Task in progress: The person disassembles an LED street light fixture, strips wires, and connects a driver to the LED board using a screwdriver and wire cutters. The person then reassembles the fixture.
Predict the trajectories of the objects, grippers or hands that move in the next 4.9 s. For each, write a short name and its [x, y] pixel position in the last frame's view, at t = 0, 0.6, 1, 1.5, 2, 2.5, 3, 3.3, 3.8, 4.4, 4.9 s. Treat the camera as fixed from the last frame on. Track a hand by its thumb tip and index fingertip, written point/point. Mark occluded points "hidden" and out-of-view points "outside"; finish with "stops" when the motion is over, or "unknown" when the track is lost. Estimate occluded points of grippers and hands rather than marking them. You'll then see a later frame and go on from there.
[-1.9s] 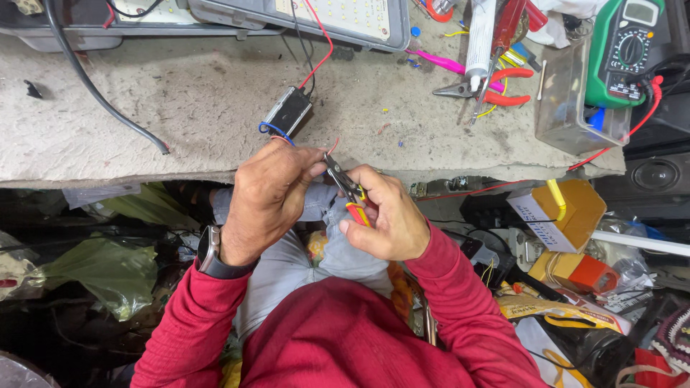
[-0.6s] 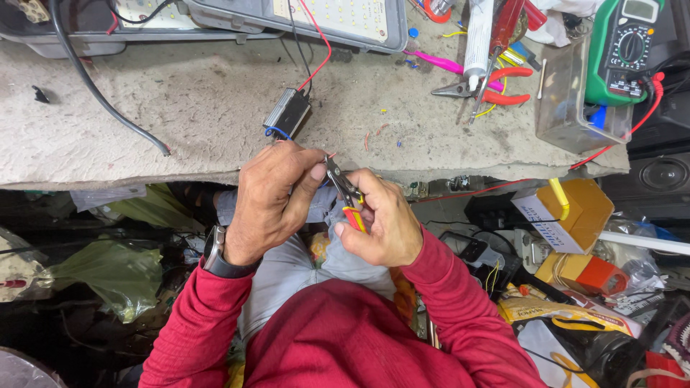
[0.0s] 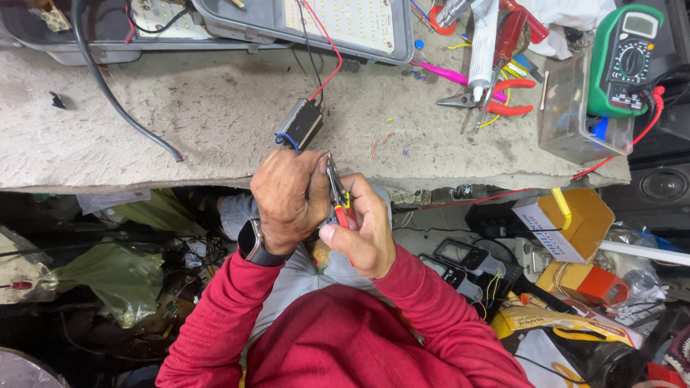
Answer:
red and yellow wire stripper: [341, 200] [369, 181] [350, 199] [469, 147] [407, 177] [396, 200] [359, 217] [355, 216] [353, 211] [405, 174] [368, 211]
left hand: [322, 158]/[321, 157] [315, 150]/[310, 146] [325, 153]/[321, 148] [300, 145]/[298, 140] [323, 145]/[320, 141] [303, 164]/[304, 125] [312, 177]/[308, 144] [310, 181]/[309, 155] [318, 184]/[320, 154] [356, 183]/[301, 196] [323, 168]/[325, 165]
right hand: [331, 232]/[330, 196] [360, 205]/[360, 170] [343, 230]/[341, 197] [452, 147]/[460, 127] [396, 198]/[412, 110] [387, 229]/[400, 133] [361, 255]/[337, 208] [370, 245]/[327, 211] [349, 246]/[334, 212] [389, 192]/[396, 167] [358, 246]/[358, 198]

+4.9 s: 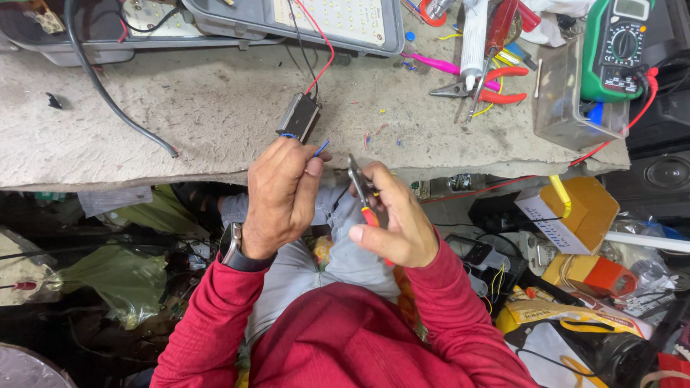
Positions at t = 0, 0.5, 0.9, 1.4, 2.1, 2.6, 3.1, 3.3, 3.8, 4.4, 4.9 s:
red and yellow wire stripper: [367, 203] [352, 206] [348, 202] [435, 150] [356, 203] [350, 199] [343, 194] [347, 194] [357, 183] [420, 163] [421, 124]
small black and silver LED driver with wires: [300, 117] [298, 119] [301, 122] [299, 128] [300, 117] [304, 116] [305, 111] [305, 111] [301, 123] [293, 113] [263, 95]
left hand: [320, 161]/[322, 158] [326, 176]/[323, 168] [328, 171]/[322, 164] [316, 159]/[313, 154] [317, 161]/[307, 148] [320, 168]/[314, 160] [316, 172]/[306, 154] [314, 171]/[309, 156] [313, 163]/[311, 155] [298, 158]/[297, 144] [252, 161]/[210, 117]
right hand: [357, 237]/[357, 191] [347, 236]/[345, 196] [341, 225]/[344, 199] [411, 161]/[413, 145] [348, 237]/[353, 188] [339, 229]/[345, 185] [335, 218]/[345, 195] [339, 217]/[344, 194] [344, 198]/[344, 176] [395, 175]/[428, 127] [415, 116]/[442, 78]

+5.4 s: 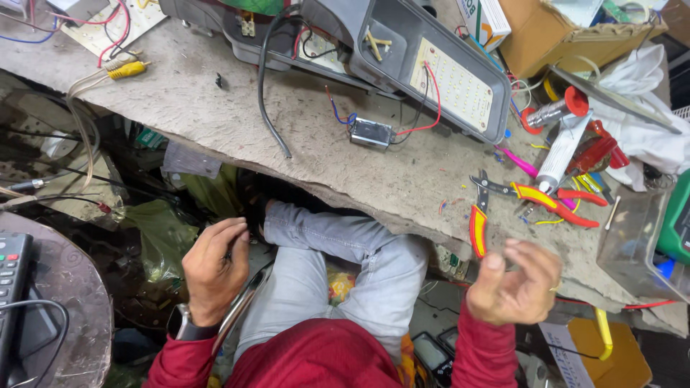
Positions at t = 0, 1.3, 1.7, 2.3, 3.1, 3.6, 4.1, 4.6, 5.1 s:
white power cable with black leads: hidden hidden hidden hidden [203, 280] [139, 282] [228, 257] [252, 246] [269, 259]
right hand: [494, 251]/[509, 248] [326, 287]/[331, 286] [326, 290]/[333, 290] [220, 325]/[227, 334] [195, 250]/[192, 257] [164, 345]/[168, 333] [206, 211]/[198, 213] [245, 225]/[239, 211] [268, 246]/[257, 248]

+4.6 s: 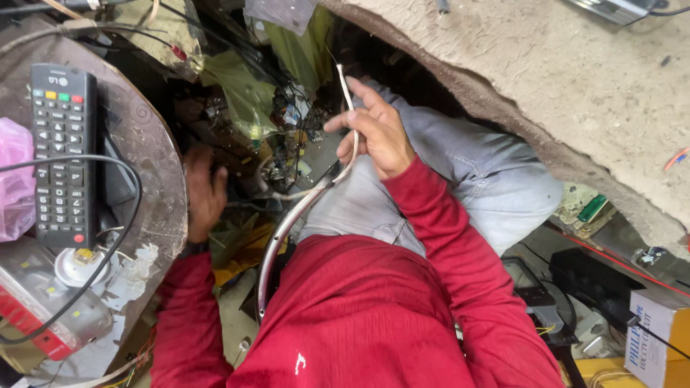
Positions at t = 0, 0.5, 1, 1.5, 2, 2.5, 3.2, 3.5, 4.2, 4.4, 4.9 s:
small black and silver LED driver with wires: [615, 9] [615, 9] [615, 9] [615, 9] outside outside [666, 1] [663, 4] outside outside outside
white power cable with black leads: [355, 140] [370, 159] [364, 161] [371, 166] outside [519, 1] outside outside outside outside outside
left hand: [221, 170]/[210, 150] [162, 61]/[149, 43] [215, 83]/[212, 86] [383, 135]/[376, 133] outside outside outside outside outside outside outside
right hand: [353, 109]/[344, 88] [375, 145]/[356, 142] [366, 158]/[355, 145] [371, 183]/[365, 163] outside outside outside outside outside outside outside

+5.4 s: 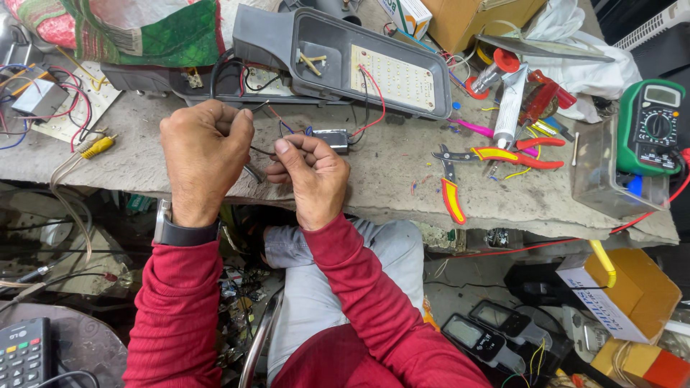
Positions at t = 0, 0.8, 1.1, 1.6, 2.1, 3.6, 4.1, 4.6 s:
white power cable with black leads: [254, 149] [361, 252] [333, 303] [423, 353] [367, 313] stops
left hand: [247, 106]/[242, 120] [386, 233]/[382, 230] [521, 293]/[503, 285] [429, 309]/[424, 305] [220, 285]/[211, 286] unknown
right hand: [283, 145]/[284, 140] [355, 263]/[343, 237] [423, 320]/[420, 303] [506, 338]/[493, 339] [461, 314]/[453, 314] [466, 282]/[478, 276] [441, 227]/[501, 149] [474, 266]/[524, 223]

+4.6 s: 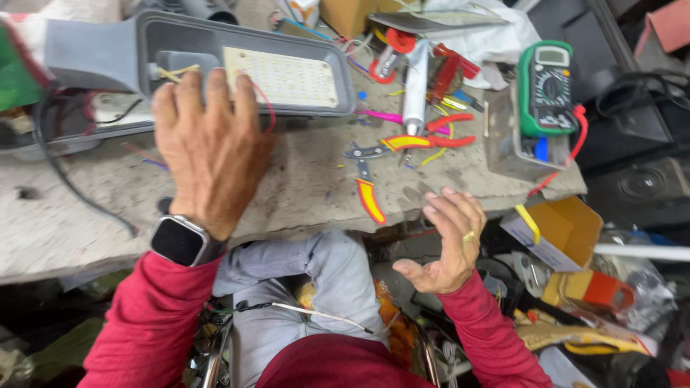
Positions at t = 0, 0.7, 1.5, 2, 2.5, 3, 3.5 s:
grey LED street light fixture: [221, 70] [205, 101] [201, 114] [212, 103] [207, 113] [198, 112] [190, 120]
long red-handled screwdriver: [436, 95] [436, 95] [471, 68] [454, 148] [405, 159] [404, 106] [294, 58]
left hand: [248, 121]/[232, 80] [186, 150]/[203, 134] [236, 142]/[220, 135] [221, 130]/[213, 123] [204, 151]/[216, 138] [222, 139]/[214, 130] [230, 151]/[221, 134]
right hand: [392, 259]/[429, 203] [464, 127]/[469, 115] [506, 22]/[527, 17] [437, 182]/[457, 157] [389, 171]/[407, 150] [589, 59]/[526, 40] outside

